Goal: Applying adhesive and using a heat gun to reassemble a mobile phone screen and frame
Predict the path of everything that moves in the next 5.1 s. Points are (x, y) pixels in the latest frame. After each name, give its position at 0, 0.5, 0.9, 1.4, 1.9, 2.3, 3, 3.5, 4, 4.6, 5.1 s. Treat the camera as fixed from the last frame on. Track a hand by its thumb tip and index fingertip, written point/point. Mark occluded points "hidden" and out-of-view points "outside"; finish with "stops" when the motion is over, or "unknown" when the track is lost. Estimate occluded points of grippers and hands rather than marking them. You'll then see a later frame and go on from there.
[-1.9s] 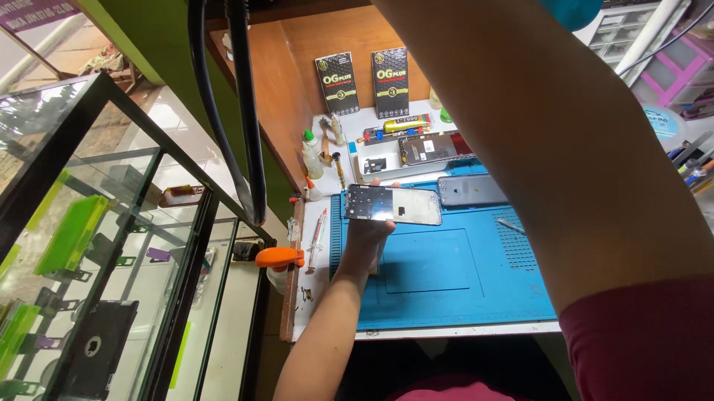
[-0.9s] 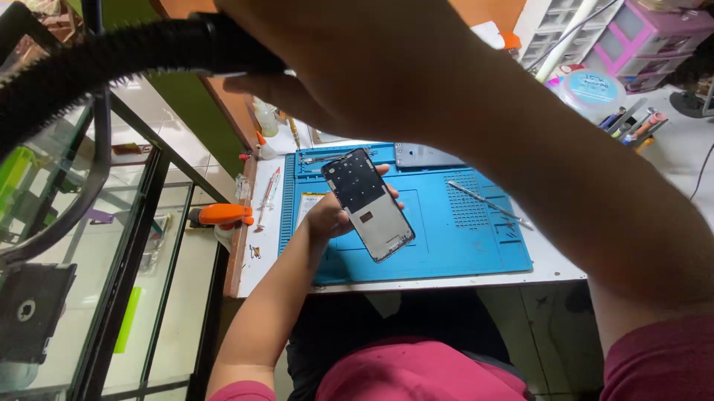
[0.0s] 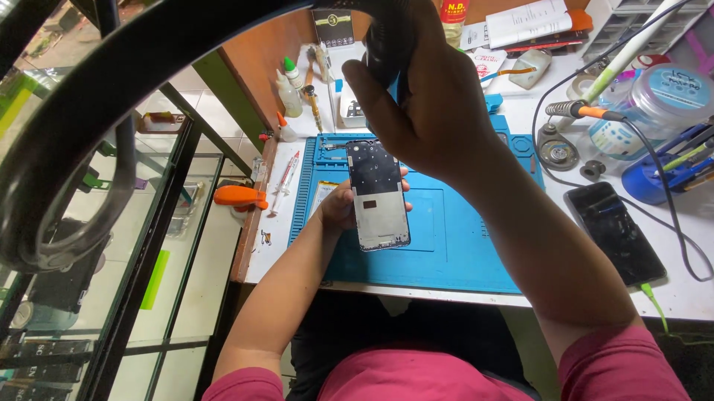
black and silver phone frame: (378, 195) (376, 197) (375, 196) (371, 185) (368, 167) (375, 183) stops
black heat gun with hose: (385, 61) (366, 73) (363, 71) (356, 64) (363, 50) (354, 59) (354, 73) (340, 78) (339, 83) (343, 89) (349, 97)
left hand: (351, 196)/(403, 171) (345, 197)/(399, 172) (342, 196)/(397, 170) (345, 178)/(390, 164) (352, 168)/(368, 148) (356, 176)/(385, 160) (351, 182)/(380, 161) (355, 185)/(379, 169) (356, 187)/(370, 176) stops
right hand: (351, 73)/(377, 7) (335, 60)/(361, 26) (330, 60)/(351, 29) (322, 51)/(345, 28) (325, 43)/(355, 28) (316, 53)/(343, 29) (323, 57)/(346, 33) (312, 60)/(329, 33) (307, 67)/(326, 38) (310, 73)/(331, 42) (319, 80)/(341, 56)

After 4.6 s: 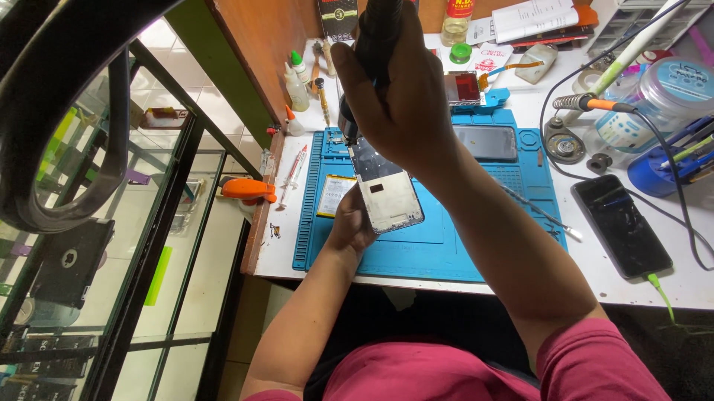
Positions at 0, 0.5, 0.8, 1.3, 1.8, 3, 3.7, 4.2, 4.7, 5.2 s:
black and silver phone frame: (385, 182) (384, 181) (385, 182) (383, 181) (377, 181) (376, 181) (374, 178) stops
black heat gun with hose: (368, 74) (374, 82) (381, 94) (385, 99) (391, 88) (401, 107) (406, 119) (407, 126) (407, 124) (414, 138)
right hand: (336, 57)/(358, 27) (345, 64)/(367, 40) (355, 77)/(372, 60) (357, 80)/(376, 62) (374, 62)/(389, 54) (388, 74)/(398, 71) (396, 86)/(405, 82) (392, 99)/(407, 87) (393, 97)/(406, 85) (398, 109)/(412, 104)

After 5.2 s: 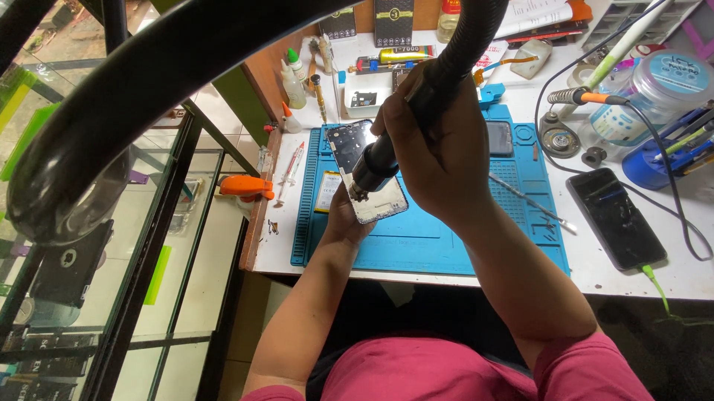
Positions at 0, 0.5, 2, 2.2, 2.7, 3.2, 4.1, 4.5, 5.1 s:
black heat gun with hose: (404, 130) (410, 146) (419, 158) (420, 158) (437, 153) (446, 149) (457, 137) (456, 126) (450, 116)
left hand: (354, 174)/(365, 160) (355, 173)/(366, 161) (359, 175)/(365, 155) (358, 174)/(366, 153) (349, 170)/(376, 140) stops
right hand: (388, 102)/(401, 97) (394, 118)/(405, 106) (402, 136)/(410, 126) (401, 134)/(407, 132) (420, 128)/(427, 128) (427, 126)/(436, 121) (444, 111)/(458, 101) (442, 97)/(457, 89) (437, 89)/(451, 79)

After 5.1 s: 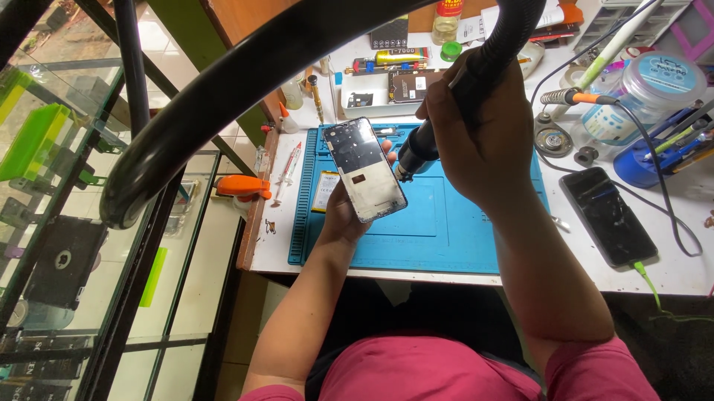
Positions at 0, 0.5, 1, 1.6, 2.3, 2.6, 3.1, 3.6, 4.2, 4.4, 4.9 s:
black heat gun with hose: (447, 114) (442, 107) (437, 94) (431, 81) (421, 67) (422, 72) (430, 82) (425, 76) (423, 69) (422, 67) (420, 60)
left hand: (348, 171)/(373, 139) (351, 169)/(375, 146) (352, 171)/(368, 154) (350, 165)/(371, 142) (356, 166)/(364, 153) (353, 168)/(362, 156) (352, 168)/(365, 155) (374, 187)/(369, 163) (362, 177)/(364, 156) (363, 177)/(365, 157) (356, 169)/(365, 156)
right hand: (435, 87)/(449, 77) (430, 78)/(441, 75) (428, 65)/(439, 61) (422, 53)/(435, 48) (406, 35)/(423, 37) (409, 46)/(423, 44) (419, 55)/(429, 53) (416, 51)/(427, 44) (412, 43)/(422, 38) (412, 40)/(423, 29) (413, 30)/(423, 29)

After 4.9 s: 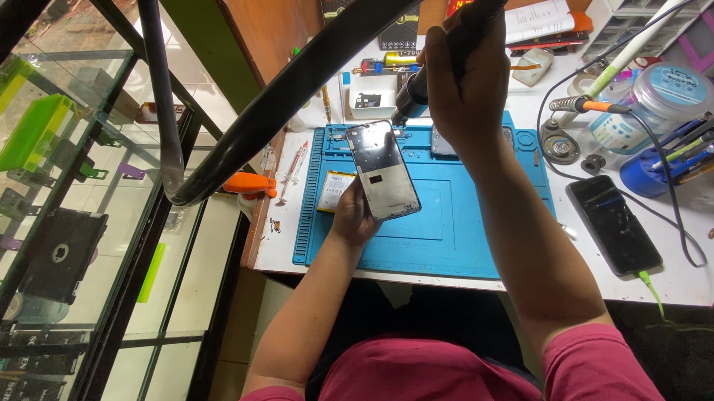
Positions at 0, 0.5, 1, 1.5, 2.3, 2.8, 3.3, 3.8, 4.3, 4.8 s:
black heat gun with hose: (441, 62) (439, 59) (434, 59) (425, 61) (425, 61) (436, 61) (445, 72) (453, 87) (456, 111) (460, 125)
left hand: (364, 170)/(373, 158) (387, 195)/(380, 165) (367, 172)/(376, 155) (385, 189)/(382, 161) (397, 201)/(384, 168) (396, 202)/(383, 167) (364, 171)/(375, 158) (362, 170)/(372, 158) (361, 173)/(378, 159) (361, 171)/(379, 157)
right hand: (435, 32)/(445, 31) (433, 29)/(444, 27) (428, 25)/(439, 25) (418, 29)/(428, 27) (415, 29)/(425, 27) (427, 30)/(438, 23) (435, 44)/(446, 39) (440, 62)/(452, 59) (447, 84)/(454, 83) (448, 105)/(460, 91)

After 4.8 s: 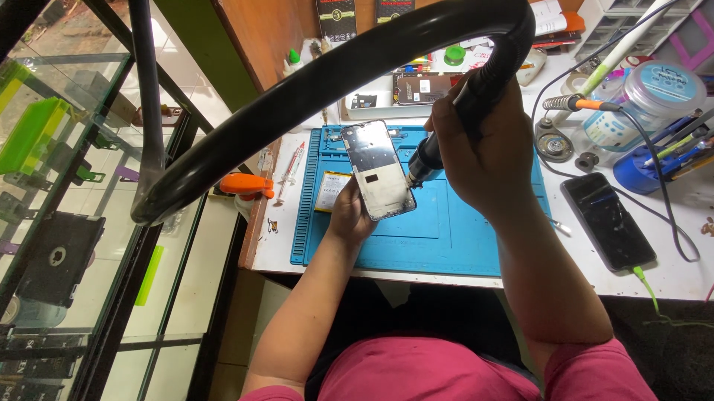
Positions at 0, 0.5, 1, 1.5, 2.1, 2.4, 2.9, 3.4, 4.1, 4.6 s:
black heat gun with hose: (453, 124) (451, 114) (447, 104) (449, 115) (455, 128) (455, 127) (458, 136) (460, 146) (433, 158) (520, 99)
left hand: (357, 171)/(375, 157) (357, 172)/(375, 159) (358, 172)/(373, 158) (357, 171)/(375, 158) (368, 183)/(377, 160) (359, 174)/(375, 159) (390, 203)/(378, 167) (359, 171)/(373, 157) stops
right hand: (441, 104)/(453, 90) (440, 93)/(452, 82) (437, 81)/(445, 77) (437, 91)/(447, 84) (443, 108)/(453, 97) (444, 106)/(455, 98) (445, 115)/(456, 104) (447, 128)/(454, 118) (417, 139)/(417, 138) (460, 71)/(498, 43)

